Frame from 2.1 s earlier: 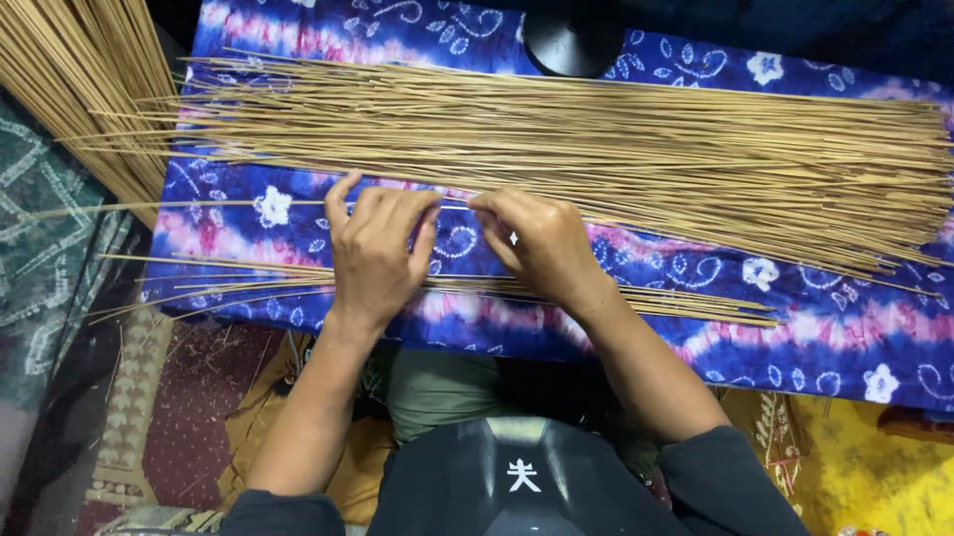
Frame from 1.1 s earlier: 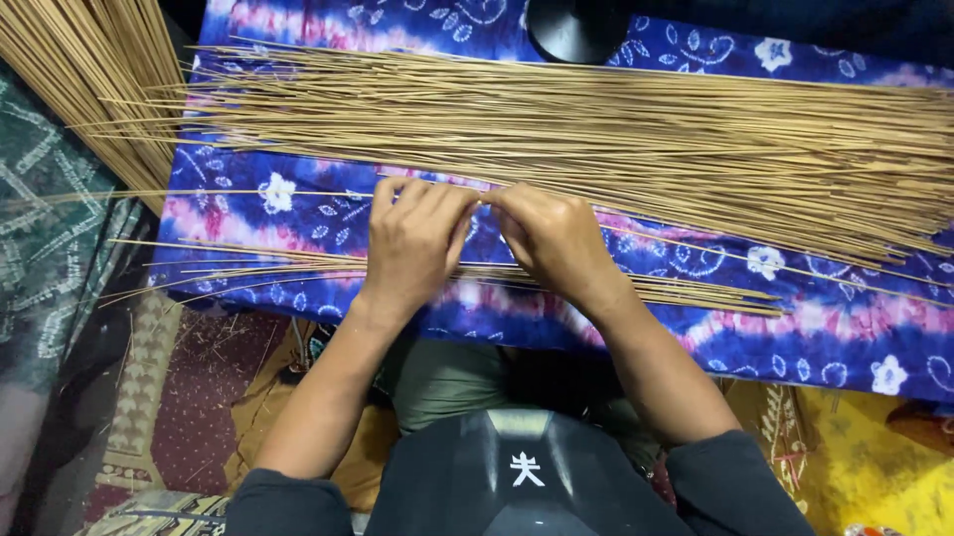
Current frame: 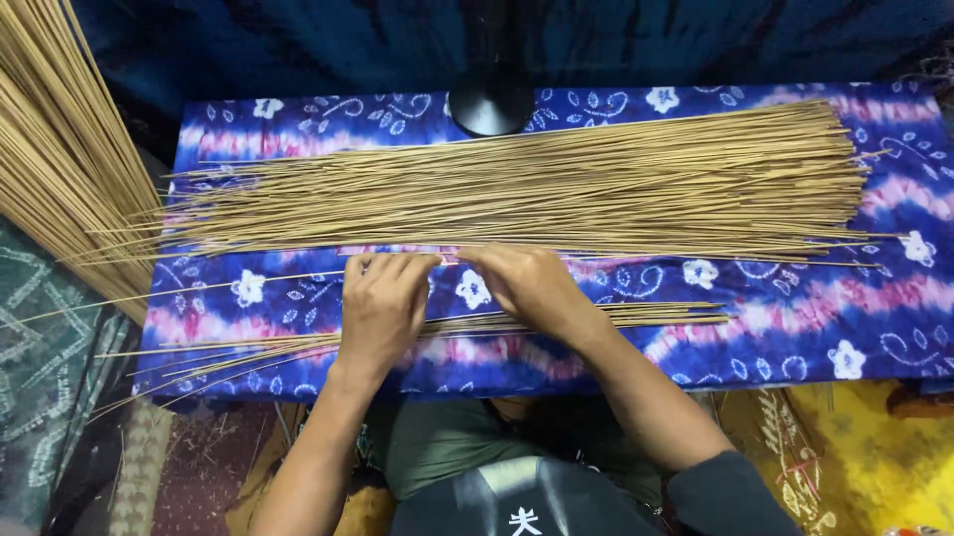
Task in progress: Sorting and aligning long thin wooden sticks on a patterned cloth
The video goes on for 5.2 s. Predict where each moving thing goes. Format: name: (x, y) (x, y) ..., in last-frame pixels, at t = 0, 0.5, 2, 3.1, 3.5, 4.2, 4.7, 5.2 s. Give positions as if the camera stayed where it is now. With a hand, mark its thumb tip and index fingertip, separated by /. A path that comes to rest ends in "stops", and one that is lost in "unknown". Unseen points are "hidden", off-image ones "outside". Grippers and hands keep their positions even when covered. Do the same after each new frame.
long thin wooden stick: (444, 264) (440, 268) (446, 301) (428, 314) (412, 317) (408, 316) (403, 312) (402, 298)
left hand: (421, 277)/(440, 262) (421, 281)/(439, 267) (487, 305)/(493, 297) (497, 313)/(509, 312) (502, 316)/(513, 306) (508, 314)/(517, 309) (499, 310)/(515, 301) (509, 298)/(528, 285)
right hand: (481, 269)/(461, 259) (488, 270)/(472, 265) (502, 294)/(508, 291) (519, 305)/(524, 303) (527, 306)/(528, 303) (537, 303)/(531, 302) (554, 301)/(538, 297) (569, 291)/(567, 278)

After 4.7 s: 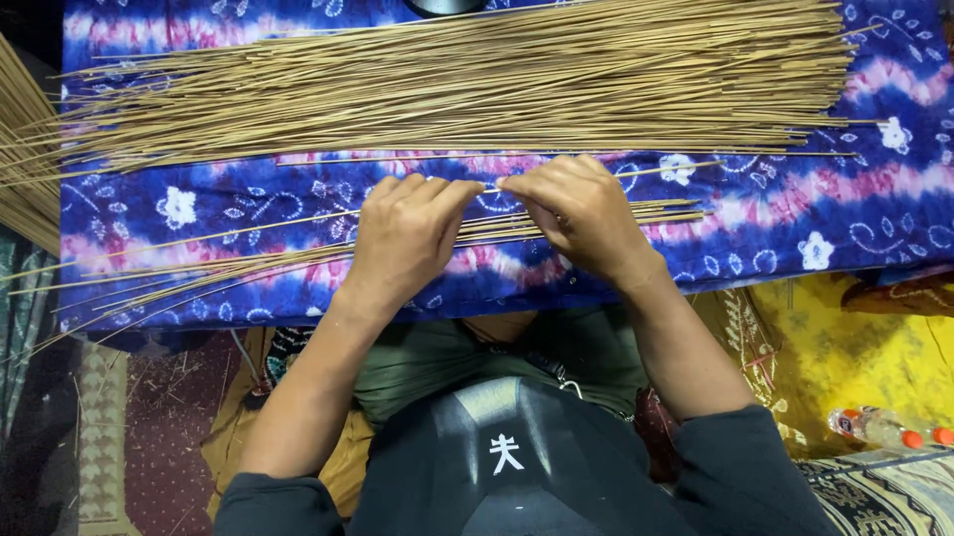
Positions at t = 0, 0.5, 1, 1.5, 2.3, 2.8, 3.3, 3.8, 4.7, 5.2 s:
long thin wooden stick: (350, 211) (348, 195) (342, 203) (359, 205) (382, 180) (410, 164) (435, 155) (437, 158) (411, 150) (380, 159)
left hand: (462, 205)/(478, 194) (472, 191)/(493, 175) (487, 191)/(507, 172) (493, 193)/(511, 180) (531, 164)/(569, 136) (603, 138)/(632, 121) (661, 119)/(692, 96) (646, 133)/(696, 101) (566, 145)/(600, 122) (521, 152)/(557, 131)
right hand: (522, 191)/(504, 188) (538, 180)/(536, 165) (559, 173)/(556, 160) (586, 174)/(602, 152) (663, 145)/(640, 125) (702, 131)/(674, 111) (738, 121)/(708, 103) (756, 136)/(723, 104) (685, 140)/(671, 121) (632, 147)/(618, 127)

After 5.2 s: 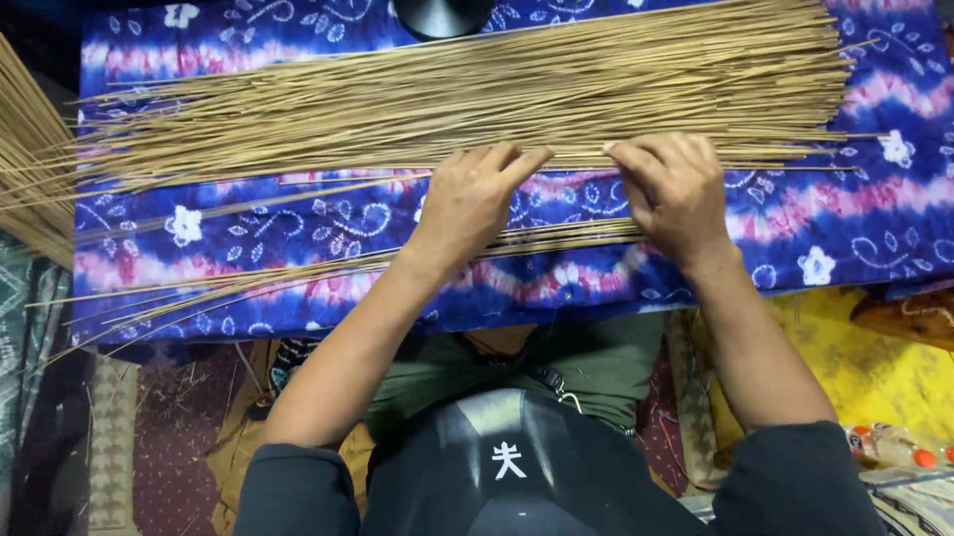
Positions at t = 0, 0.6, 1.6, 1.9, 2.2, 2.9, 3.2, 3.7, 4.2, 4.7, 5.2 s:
long thin wooden stick: (376, 183) (388, 195) (408, 184) (426, 187) (424, 188) (440, 199) (468, 196) (486, 168) (474, 178) (475, 184) (455, 181)
left hand: (513, 174)/(547, 154) (496, 192)/(531, 164) (458, 192)/(487, 157) (462, 203)/(485, 174) (454, 200)/(477, 174) (405, 221)/(423, 202) (388, 219)/(406, 198) (346, 208)/(373, 185) (319, 215)/(347, 189) (316, 222)/(338, 199) (266, 232)/(277, 204)
right hand: (623, 169)/(609, 149) (574, 175)/(555, 163) (536, 173)/(510, 164) (518, 185)/(495, 172) (510, 188)/(484, 173) (525, 197)/(511, 188) (526, 192)/(537, 190) (523, 171)/(507, 164) (478, 183)/(457, 181) (435, 195)/(410, 197) (355, 201)/(323, 208)

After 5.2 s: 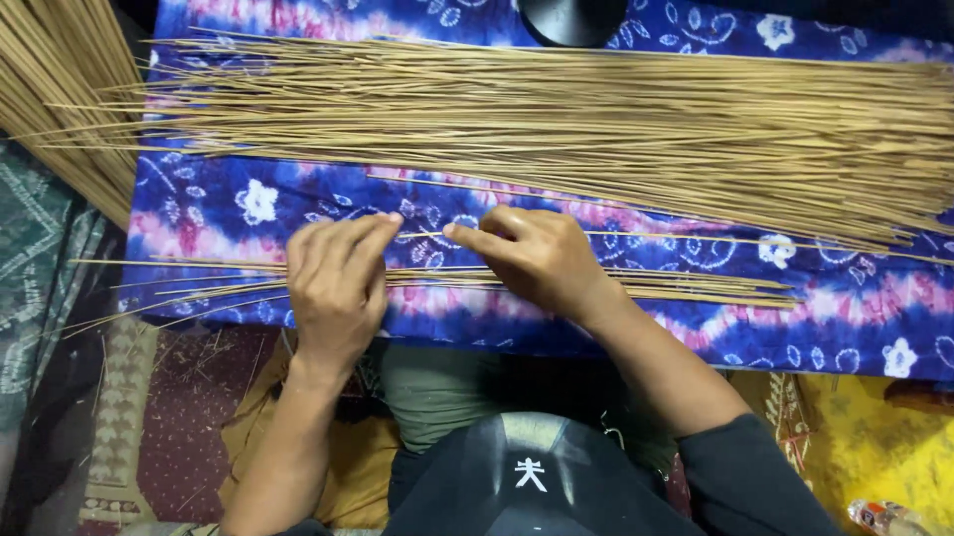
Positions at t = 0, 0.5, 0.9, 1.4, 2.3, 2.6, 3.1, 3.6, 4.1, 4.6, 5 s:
long thin wooden stick: (604, 234) (578, 227) (569, 199) (545, 172) (628, 189) (639, 188) (649, 191) (650, 193) (644, 194) (616, 213) (520, 231)
left hand: (374, 245)/(399, 221) (312, 233)/(319, 211) (295, 215)/(309, 194) (258, 191)/(274, 177) (298, 203)/(304, 173) (301, 196)/(315, 183) (347, 204)/(351, 189) (336, 204)/(344, 189) (370, 214)/(375, 197) (410, 225)/(409, 220) (441, 240)/(436, 231)
right hand: (487, 234)/(453, 237) (437, 220)/(402, 215) (398, 201)/(367, 193) (344, 176)/(322, 174) (368, 185)/(339, 178) (373, 186)/(352, 179) (393, 191)/(379, 186) (430, 197)/(409, 186) (434, 206)/(414, 204) (429, 225)/(433, 226) (463, 233)/(468, 231)

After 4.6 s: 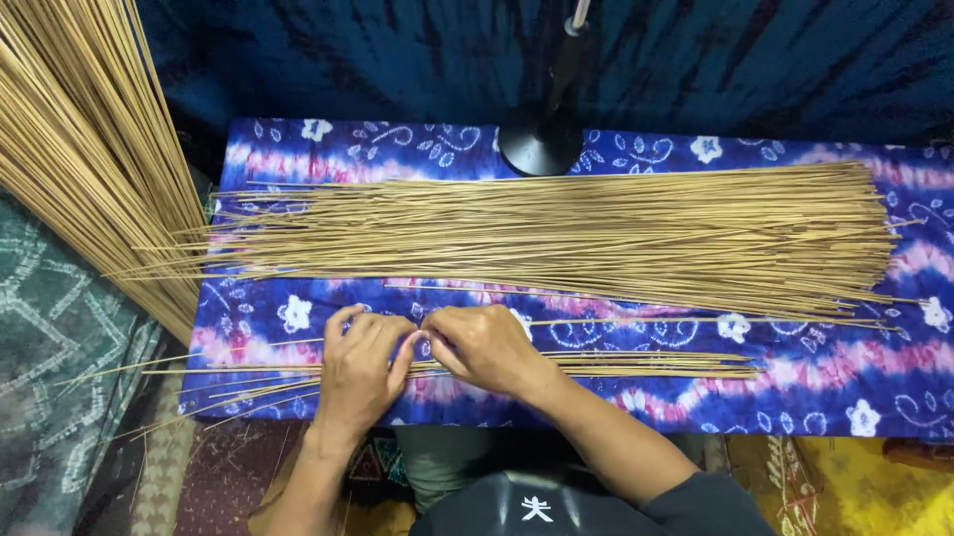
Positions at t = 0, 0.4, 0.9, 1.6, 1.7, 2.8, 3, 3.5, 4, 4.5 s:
long thin wooden stick: (574, 320) (501, 337) (501, 343) (473, 338) (466, 334) (459, 327) (460, 338) (461, 366) (467, 399) (438, 384)
left hand: (416, 336)/(415, 332) (440, 348)/(436, 341) (451, 351)/(464, 341) (467, 351)/(476, 332) (464, 347)/(476, 330) (478, 343)/(489, 324) (495, 349)/(510, 336) (498, 371)/(514, 357) (539, 409)/(567, 390) (547, 385)/(573, 364)
right hand: (431, 338)/(434, 338) (457, 342)/(461, 339) (481, 345)/(489, 345) (510, 342)/(492, 333) (508, 339)/(493, 330) (563, 337)/(550, 325) (559, 347)/(545, 336) (624, 355)/(612, 339) (663, 375)/(644, 362) (658, 361)/(645, 349)

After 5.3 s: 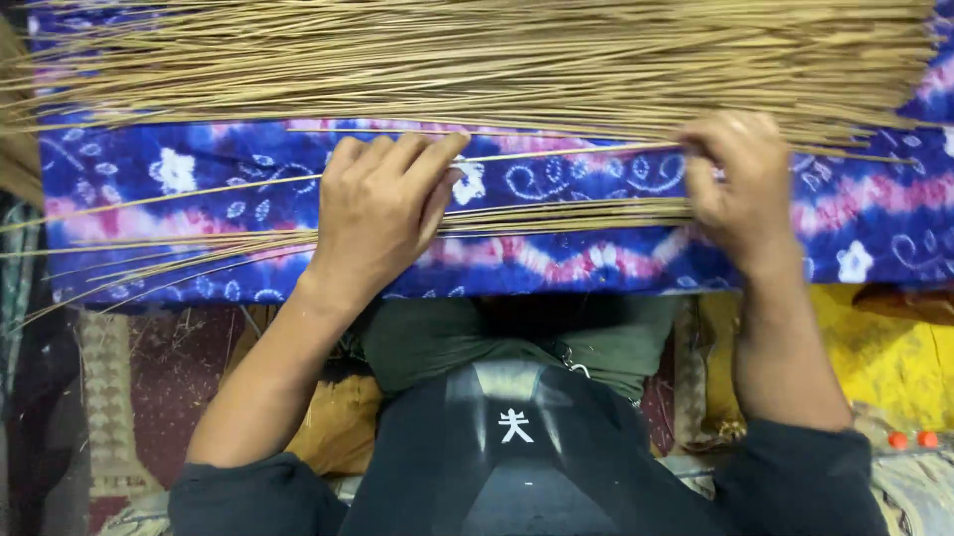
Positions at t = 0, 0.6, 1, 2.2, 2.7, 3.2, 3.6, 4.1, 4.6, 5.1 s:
long thin wooden stick: (388, 168) (386, 192) (396, 216) hidden hidden hidden hidden hidden hidden hidden
left hand: (457, 164)/(461, 137) (267, 213)/(287, 181) (356, 241)/(350, 211) (343, 251)/(345, 234) (340, 193)/(339, 161) (368, 34)/(366, 5) (362, 27)/outside (335, 119)/(324, 90) (320, 95)/(313, 97) (297, 77)/(299, 64)
right hand: (696, 156)/(677, 142) (771, 162)/(757, 163) (691, 203)/(689, 176) (681, 225)/(689, 208) (707, 169)/(709, 153) (611, 13)/outside (592, 28)/(594, 13) (578, 81)/(581, 61) (559, 81)/(562, 53) (560, 69)/(560, 64)

